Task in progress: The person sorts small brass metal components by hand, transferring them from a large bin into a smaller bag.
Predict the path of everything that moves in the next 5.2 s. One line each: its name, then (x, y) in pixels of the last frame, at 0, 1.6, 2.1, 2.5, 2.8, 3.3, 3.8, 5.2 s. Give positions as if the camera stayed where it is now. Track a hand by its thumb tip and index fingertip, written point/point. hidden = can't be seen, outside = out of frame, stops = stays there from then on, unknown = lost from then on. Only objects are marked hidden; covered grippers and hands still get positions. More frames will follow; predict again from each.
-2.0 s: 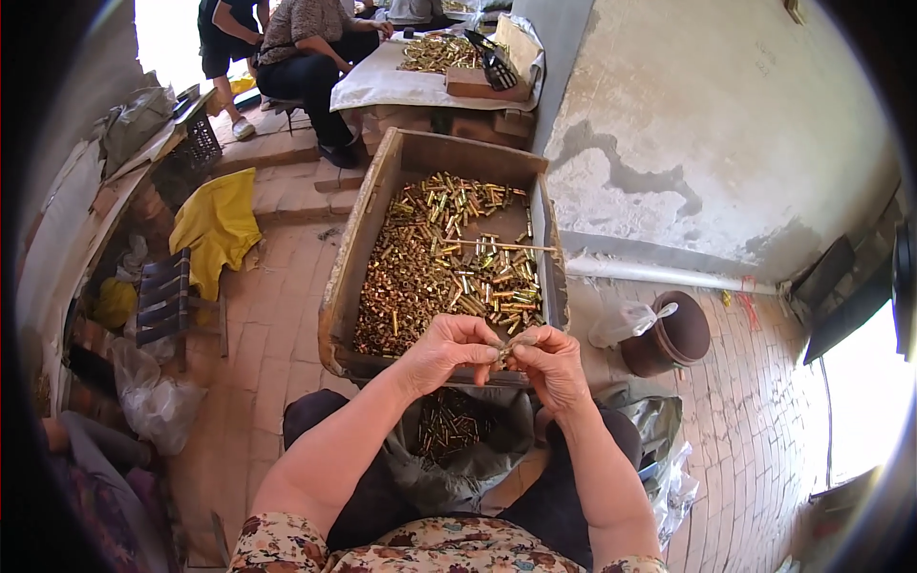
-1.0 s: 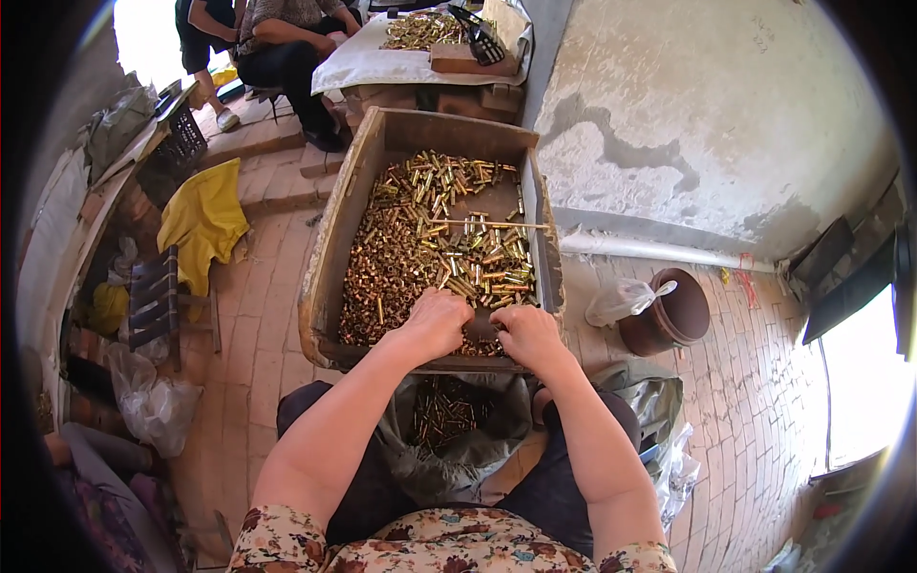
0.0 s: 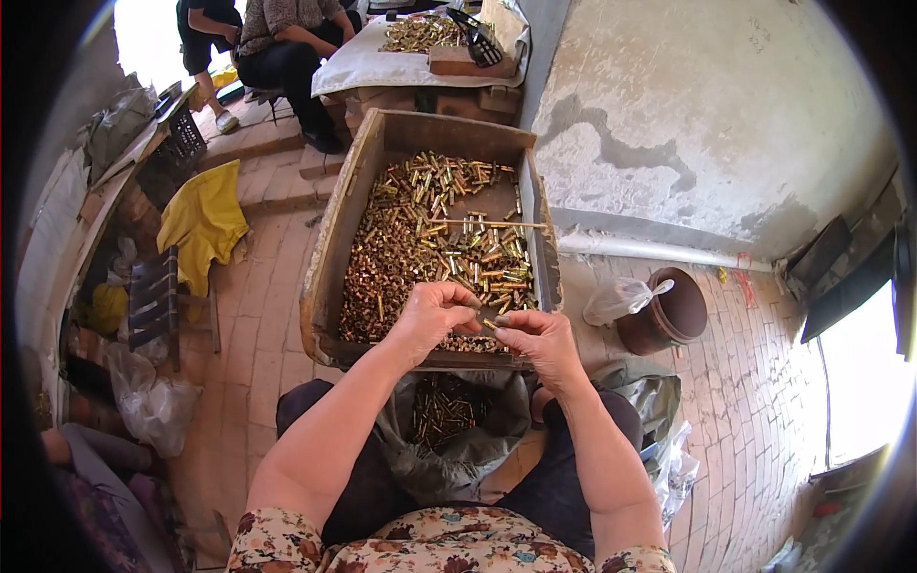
small brass sleeve: (490, 325) (494, 331) (492, 335) (489, 346) hidden hidden hidden hidden
left hand: (474, 311)/(477, 309) (484, 330)/(488, 320) (482, 335)/(488, 331) (478, 350)/(483, 348) (469, 390)/(474, 386) (471, 327)/(471, 329) (471, 314)/(468, 311) (474, 313)/(480, 309)
right hand: (500, 335)/(499, 323) (510, 323)/(513, 317) (510, 329)/(512, 324) (505, 339)/(505, 334) (476, 420)/(460, 406) outside (534, 287)/(531, 271) (496, 321)/(495, 311)

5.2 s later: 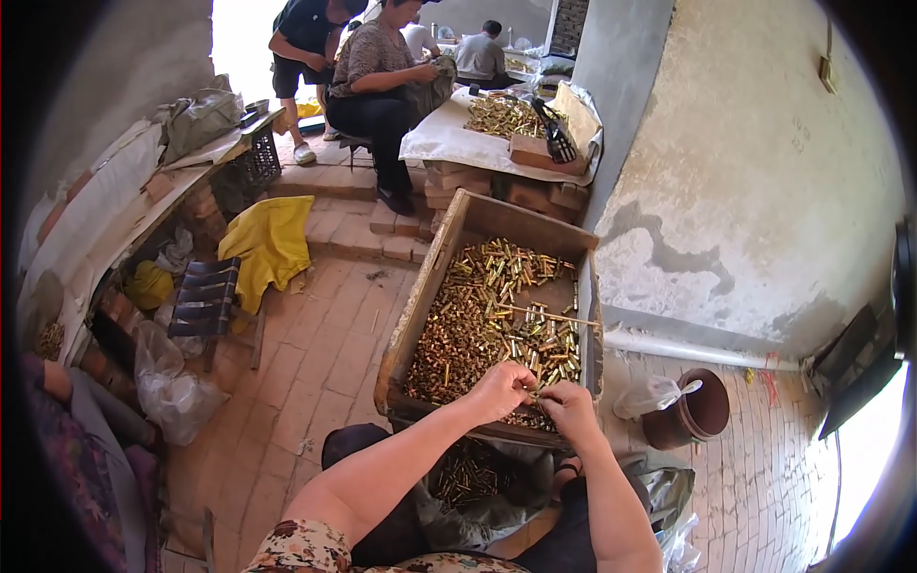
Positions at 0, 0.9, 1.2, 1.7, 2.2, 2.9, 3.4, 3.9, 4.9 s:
right hand: (541, 402)/(541, 393) (551, 393)/(550, 386) (538, 401)/(536, 394) (530, 412)/(533, 400) (550, 395)/(550, 384) (555, 390)/(553, 387) (556, 390)/(556, 387) (556, 393)/(557, 392) (553, 405)/(552, 407)

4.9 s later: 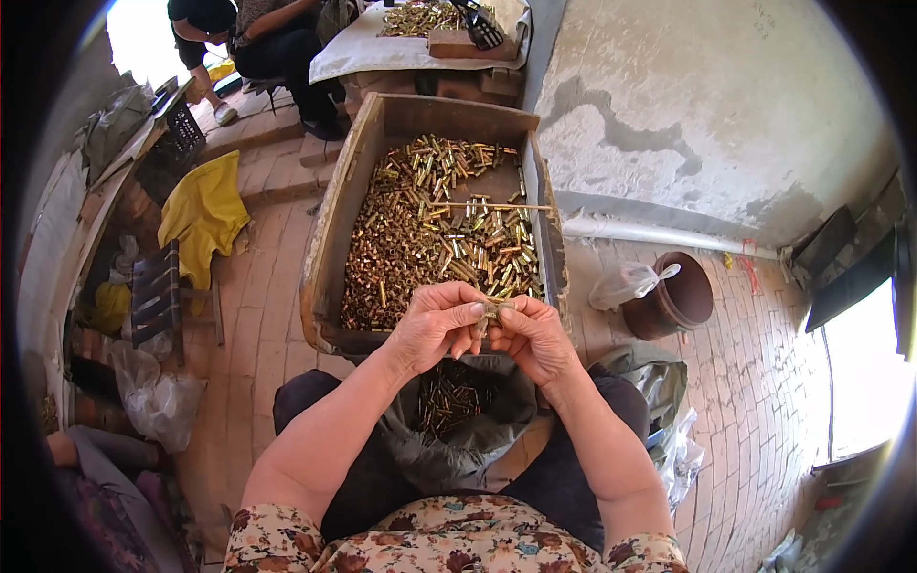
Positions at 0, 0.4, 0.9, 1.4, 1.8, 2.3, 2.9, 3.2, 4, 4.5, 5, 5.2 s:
small brass sleeve: (491, 309) (483, 358) hidden hidden hidden hidden hidden hidden hidden hidden hidden hidden
left hand: (479, 304)/(487, 309) (471, 299)/(474, 306) (456, 292)/(455, 288) (454, 301)/(459, 296) (463, 307)/(470, 300) (467, 308)/(471, 304) (476, 289)/(480, 285) (477, 293)/(481, 291) (477, 293)/(480, 293) (479, 293)/(481, 295) (483, 303)/(487, 299) (483, 305)/(487, 303)
right hand: (508, 309)/(508, 312) (503, 337)/(501, 338) (487, 311)/(483, 308) (497, 307)/(490, 306) (501, 310)/(492, 301) (510, 302)/(510, 288) (509, 297)/(509, 294) (506, 295)/(507, 293) (512, 291)/(512, 291) (512, 289)/(513, 291) (511, 297)/(512, 300) (511, 299)/(513, 304)

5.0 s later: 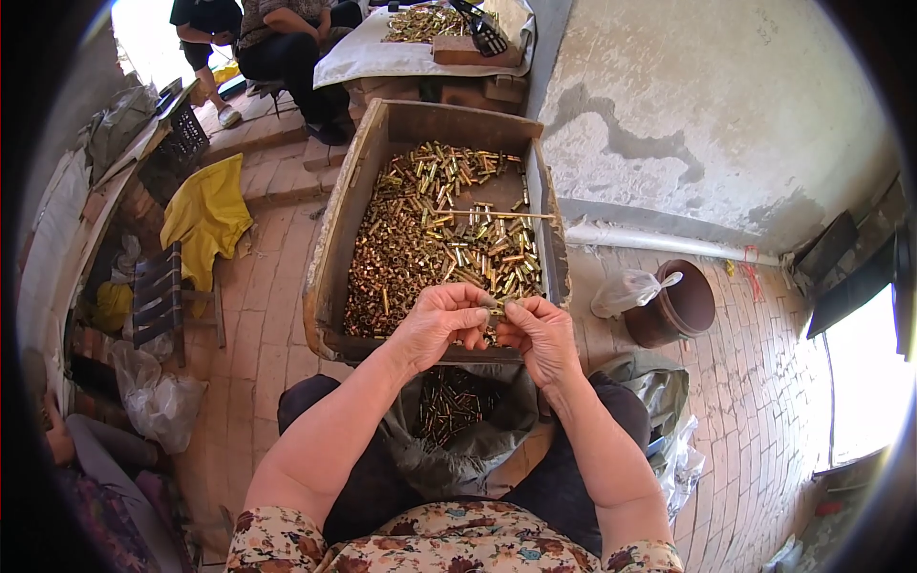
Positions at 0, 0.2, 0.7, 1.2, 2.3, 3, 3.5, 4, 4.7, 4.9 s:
thin wooden stick: (496, 213) (496, 213) (496, 213) (496, 213) (496, 213) (496, 213) (489, 214) (475, 205) (460, 296) (459, 297)
small brass sleeve: (497, 311) (498, 313) (497, 330) (494, 318) hidden hidden hidden hidden hidden hidden
small brass sleeve: hidden hidden hidden hidden hidden (485, 300) (466, 304) (429, 275) (418, 271) (418, 268)
left hand: (486, 310)/(490, 306) (485, 312)/(490, 310) (483, 325)/(486, 325) (484, 321)/(489, 319) (447, 272)/(451, 284) (477, 302)/(483, 302) (464, 299)/(469, 306) (420, 264)/(435, 262) (403, 261)/(420, 252) (404, 259)/(419, 250)
right hand: (514, 304)/(514, 308) (513, 307)/(515, 312) (512, 319)/(511, 323) (510, 313)/(510, 317) (492, 312)/(494, 312) (497, 303)/(490, 302) (505, 224)/(500, 213) (500, 225)/(499, 218) (492, 317)/(491, 304) (492, 318)/(490, 305)

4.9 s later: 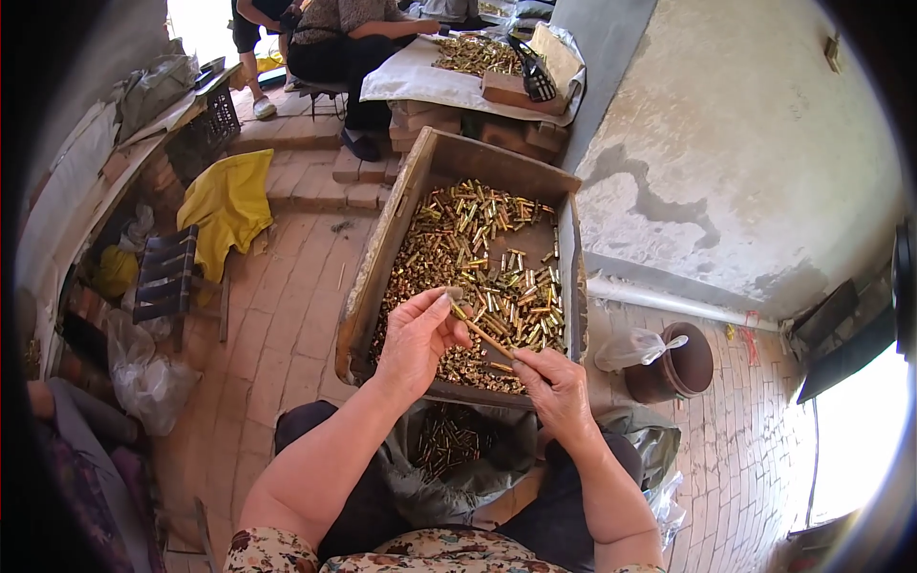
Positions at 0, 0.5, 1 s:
left hand: (445, 299)/(460, 292) (454, 306)/(467, 298) (473, 323)/(483, 309)
right hand: (520, 366)/(520, 354) (519, 369)/(518, 358) (510, 369)/(498, 370)

